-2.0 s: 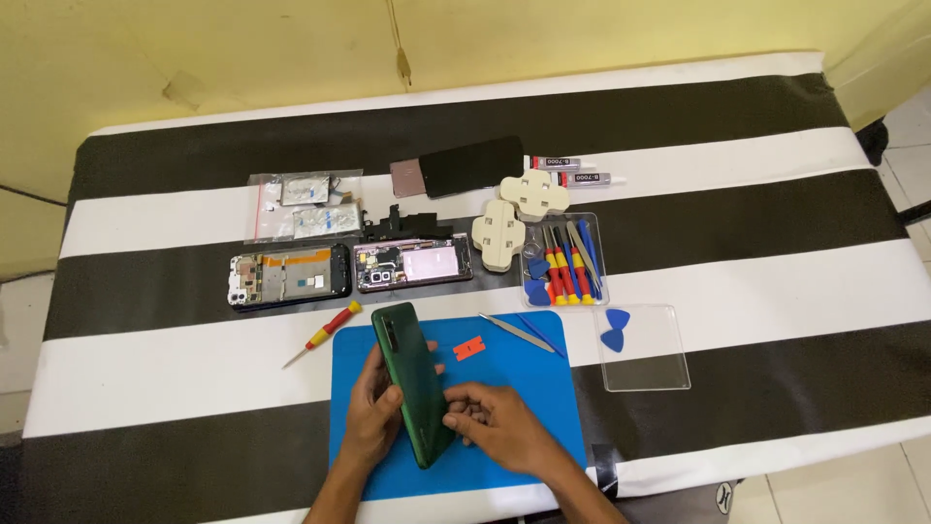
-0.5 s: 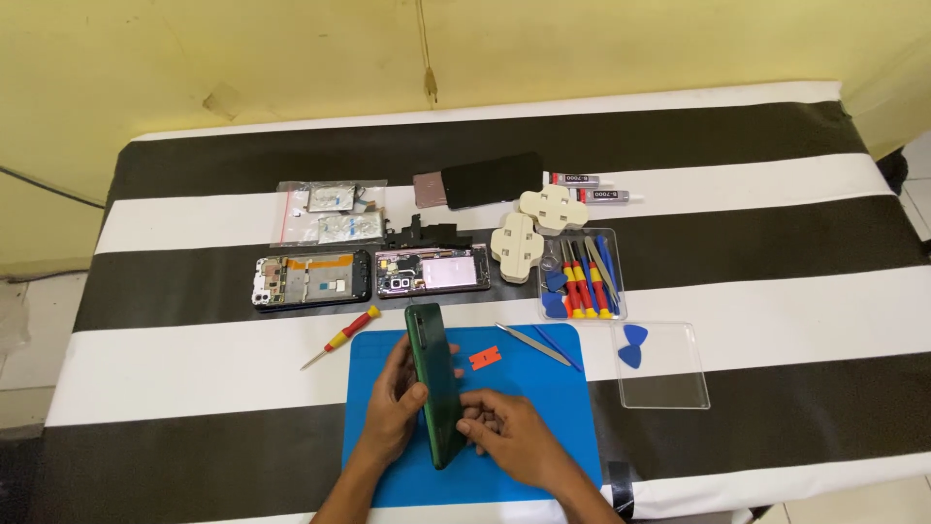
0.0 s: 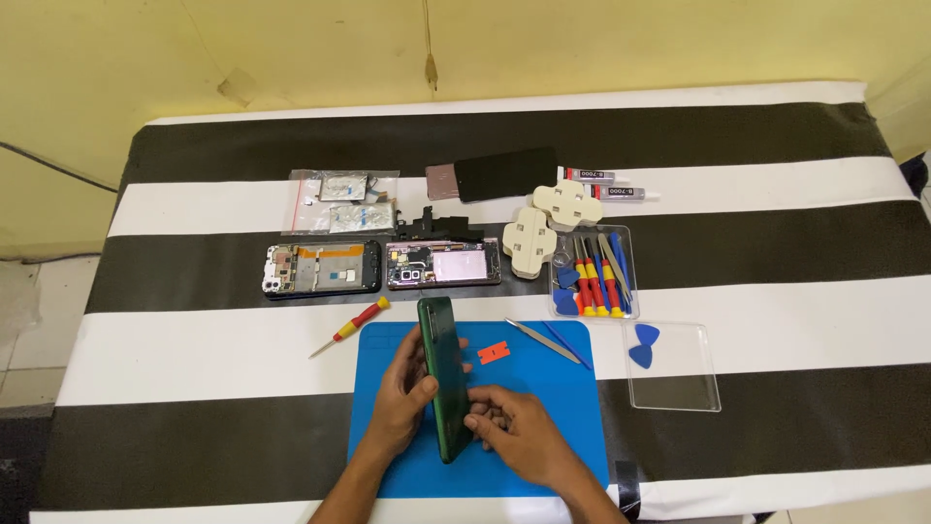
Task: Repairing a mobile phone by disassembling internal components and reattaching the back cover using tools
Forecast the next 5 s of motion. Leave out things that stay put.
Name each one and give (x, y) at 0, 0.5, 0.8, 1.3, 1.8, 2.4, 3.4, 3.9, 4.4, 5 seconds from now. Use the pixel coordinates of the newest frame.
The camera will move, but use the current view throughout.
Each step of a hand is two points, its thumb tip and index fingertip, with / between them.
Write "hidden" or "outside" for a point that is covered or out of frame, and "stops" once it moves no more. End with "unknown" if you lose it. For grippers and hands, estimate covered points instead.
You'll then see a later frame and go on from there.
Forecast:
green smartphone: (444, 378) (446, 374) (445, 375) (438, 368) (431, 341) (433, 357) (430, 362) (419, 345) stops
left hand: (434, 380)/(436, 321) (433, 375)/(434, 317) (434, 376)/(435, 318) (433, 368)/(432, 319) (430, 339)/(430, 300) (428, 341)/(433, 305) (410, 337)/(427, 288) (391, 318)/(413, 287) (395, 315)/(416, 289) (402, 314)/(421, 287)
right hand: (467, 418)/(459, 402) (470, 414)/(462, 396) (469, 414)/(462, 395) (471, 414)/(464, 382) (566, 348)/(559, 316) (486, 353)/(480, 345) (490, 351)/(482, 346) (499, 331)/(492, 330) (575, 317)/(576, 310) (534, 289)/(538, 255)

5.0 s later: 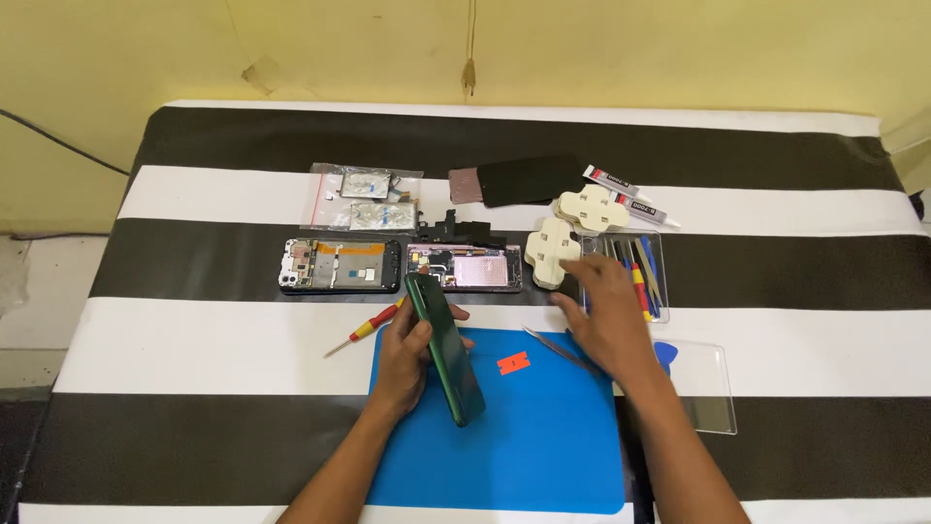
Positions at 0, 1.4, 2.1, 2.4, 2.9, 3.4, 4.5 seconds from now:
right hand: (556, 299)/(562, 266) (541, 339)/(532, 332) (583, 318)/(574, 311) (594, 324)/(587, 318) (561, 348)/(553, 342) (558, 338)/(556, 335) (667, 364)/(677, 344)

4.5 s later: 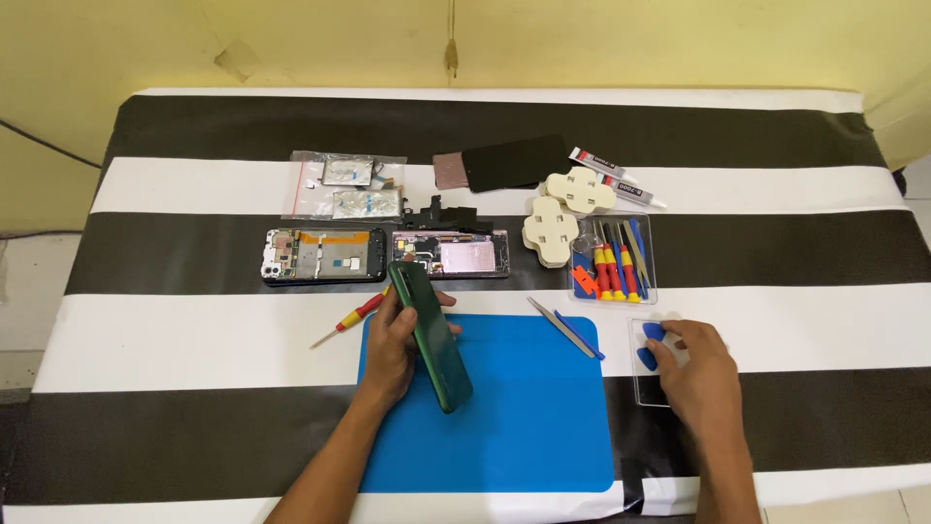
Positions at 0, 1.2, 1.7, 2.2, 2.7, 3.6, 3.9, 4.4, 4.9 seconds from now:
green smartphone: (432, 336) (434, 336) (432, 328) (432, 326) (432, 327) (432, 327) (432, 327) (433, 332) (448, 303)
blue triangular opening pick: (653, 330) (641, 333) (645, 345) (658, 347) (657, 368) (662, 374) (664, 376) (683, 366) (519, 293)
left hand: (412, 308)/(427, 279) (435, 316)/(401, 266) (422, 307)/(389, 261) (425, 306)/(391, 259) (423, 306)/(392, 260) (422, 304)/(392, 259) (422, 304)/(392, 258) (427, 308)/(394, 260) (446, 278)/(392, 246)
right hand: (655, 346)/(665, 327) (649, 347)/(648, 336) (646, 354)/(646, 331) (660, 356)/(662, 338) (663, 352)/(661, 349) (667, 382)/(667, 356) (666, 385)/(665, 354) (669, 372)/(677, 368) (526, 300)/(519, 292)

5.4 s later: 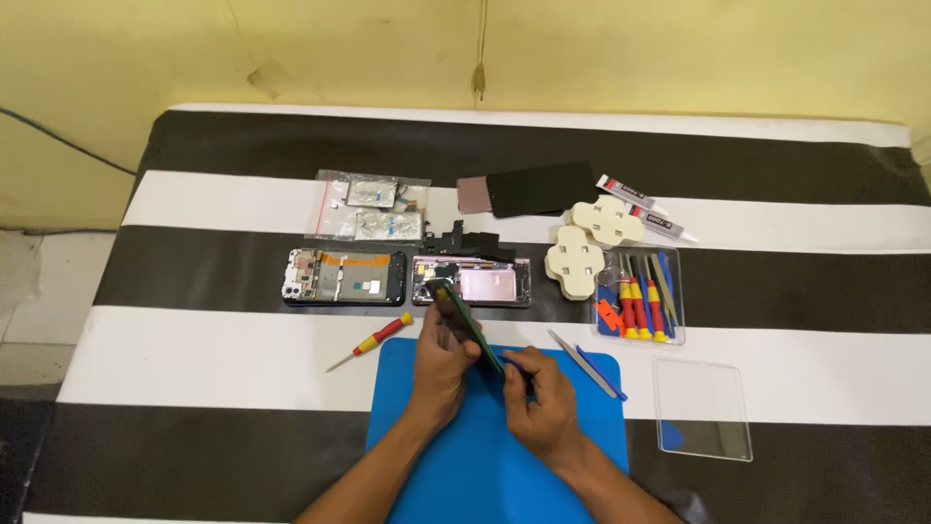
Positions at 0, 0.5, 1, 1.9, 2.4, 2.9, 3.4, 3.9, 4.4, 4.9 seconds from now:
green smartphone: (468, 330) (461, 333) (455, 337) (459, 339) (460, 339) (461, 340) (461, 342) (461, 343) stops
left hand: (472, 349)/(456, 297) (482, 332)/(447, 309) (482, 336)/(445, 310) (484, 345)/(448, 311) (485, 346)/(450, 312) (487, 347)/(451, 311) (488, 349)/(453, 314) (491, 352)/(454, 318) (493, 357)/(459, 319) (499, 352)/(462, 326)
right hand: (509, 372)/(511, 354) (520, 359)/(521, 364) (493, 371)/(496, 374) (507, 371)/(514, 382) (509, 370)/(516, 381) (508, 372)/(515, 382) (509, 371)/(513, 379) (507, 372)/(513, 382) (505, 368)/(509, 374) (499, 354)/(510, 381)

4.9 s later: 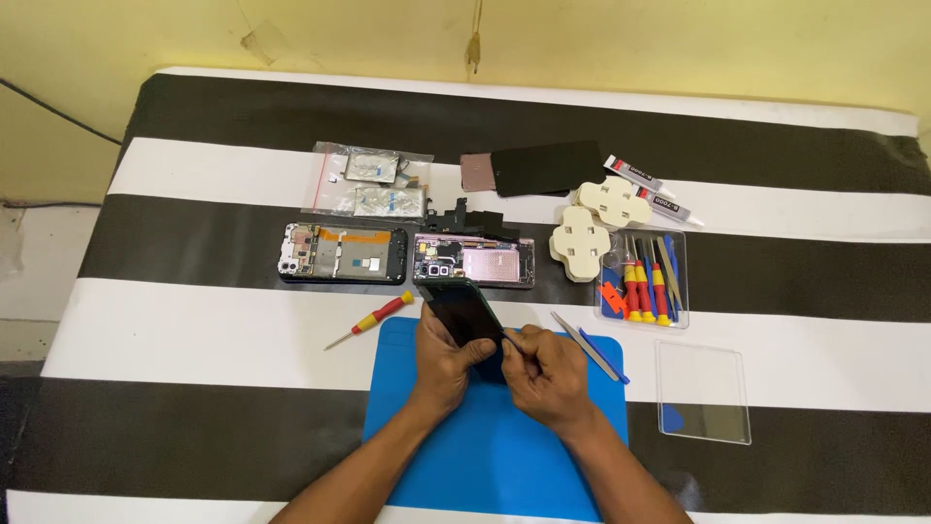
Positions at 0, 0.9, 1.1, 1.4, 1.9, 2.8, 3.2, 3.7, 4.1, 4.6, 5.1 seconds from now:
green smartphone: (464, 330) (468, 329) (466, 327) (467, 328) (468, 329) (470, 329) (469, 329) (468, 328) (476, 329) (494, 318) (497, 321)
blue triangular opening pick: (511, 342) (520, 355) (521, 355) (528, 361) (532, 364) (536, 368) (536, 370) (534, 368) (560, 338) (553, 312) (548, 311)
left hand: (500, 333)/(462, 306) (496, 340)/(460, 294) (496, 339)/(460, 293) (496, 338)/(459, 294) (497, 339)/(462, 295) (495, 339)/(460, 292) (496, 338)/(460, 295) (495, 338)/(459, 293) (495, 338)/(464, 285) (480, 336)/(461, 310) (483, 337)/(464, 305)
right hand: (502, 334)/(513, 362) (514, 356)/(519, 363) (514, 359)/(518, 362) (516, 359)/(522, 366) (519, 358)/(538, 379) (519, 361)/(541, 379) (520, 362)/(539, 378) (518, 361)/(532, 373) (547, 343)/(546, 337) (553, 310)/(540, 315) (547, 309)/(537, 314)

